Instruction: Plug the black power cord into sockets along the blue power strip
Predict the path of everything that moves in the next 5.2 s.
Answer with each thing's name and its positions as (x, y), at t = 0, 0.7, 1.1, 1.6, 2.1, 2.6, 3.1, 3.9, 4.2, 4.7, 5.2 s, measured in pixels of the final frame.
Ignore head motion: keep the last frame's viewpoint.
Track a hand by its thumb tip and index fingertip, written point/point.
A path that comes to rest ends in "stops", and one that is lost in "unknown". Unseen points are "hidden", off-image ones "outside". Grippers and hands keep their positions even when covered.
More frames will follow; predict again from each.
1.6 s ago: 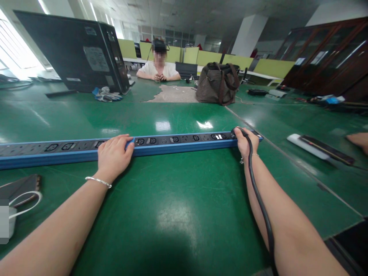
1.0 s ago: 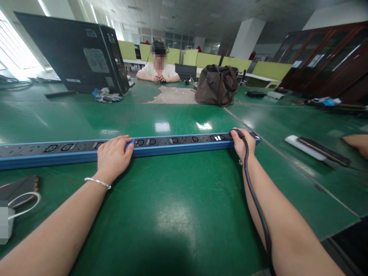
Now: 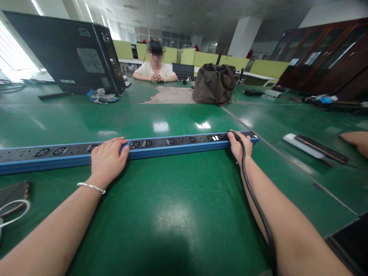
black power cord with plug: (250, 189) (261, 188) (260, 188) (259, 189) (260, 185) (261, 186) (275, 182) (256, 187) (254, 188) stops
right hand: (229, 133)/(228, 133) (245, 130)/(240, 130) unknown

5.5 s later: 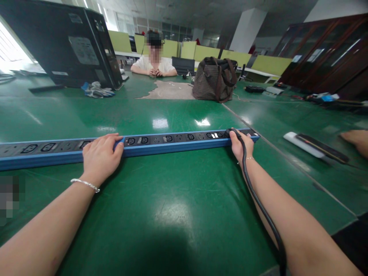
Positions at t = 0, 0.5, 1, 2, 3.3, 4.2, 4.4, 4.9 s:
black power cord with plug: (251, 187) (254, 187) (231, 186) (219, 188) (224, 190) (171, 190) (167, 190) (164, 191)
right hand: (232, 131)/(229, 131) (236, 126)/(230, 127) (208, 131)/(205, 130) (201, 136)/(203, 130) (198, 131)/(193, 132) (152, 132)/(154, 135) (153, 133)/(157, 135) (155, 142)/(160, 133)

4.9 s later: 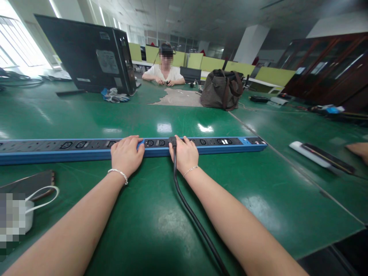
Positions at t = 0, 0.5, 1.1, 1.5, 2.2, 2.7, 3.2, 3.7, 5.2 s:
black power cord with plug: (178, 190) (179, 188) (178, 189) (176, 188) (174, 187) (171, 185) (142, 190) (110, 195) (121, 197)
left hand: (142, 144)/(142, 141) (142, 144)/(142, 141) (141, 144)/(142, 141) (170, 150)/(172, 135) (172, 144)/(177, 138) (173, 138)/(175, 129) unknown
right hand: (171, 144)/(175, 136) (172, 146)/(169, 136) (176, 150)/(172, 135) stops

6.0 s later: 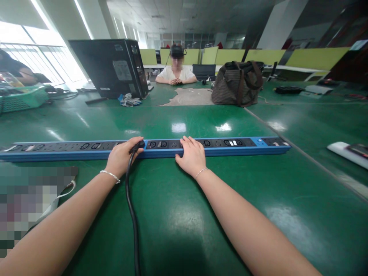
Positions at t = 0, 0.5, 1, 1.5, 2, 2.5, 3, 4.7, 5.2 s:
black power cord with plug: (128, 195) (128, 193) (104, 193) (97, 194) (92, 194) (90, 195) (91, 196) hidden hidden
left hand: (141, 149)/(142, 139) (141, 145)/(142, 139) (106, 136)/(100, 129) (103, 141)/(98, 133) (102, 143)/(99, 134) (104, 143)/(101, 134) (107, 145)/(104, 137) unknown

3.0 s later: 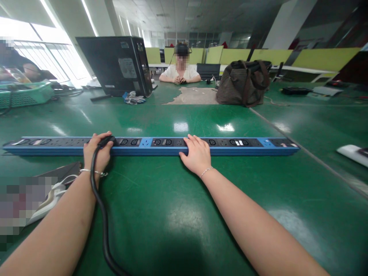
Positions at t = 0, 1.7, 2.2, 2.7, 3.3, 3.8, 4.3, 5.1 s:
black power cord with plug: (96, 192) hidden hidden hidden (104, 194) (113, 192) (130, 193) (135, 194)

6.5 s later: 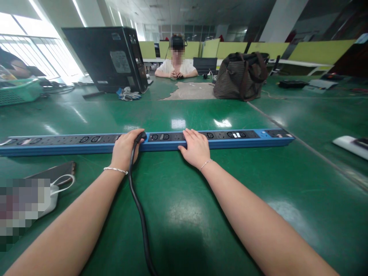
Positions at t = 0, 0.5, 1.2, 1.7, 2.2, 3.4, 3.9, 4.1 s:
black power cord with plug: (133, 190) (134, 189) (195, 188) (191, 188) (200, 187) (190, 188) (186, 191) (184, 190)
left hand: (141, 138)/(142, 130) (144, 138)/(137, 126) (155, 144)/(151, 132) (154, 143)/(150, 135) (154, 143)/(151, 136) unknown

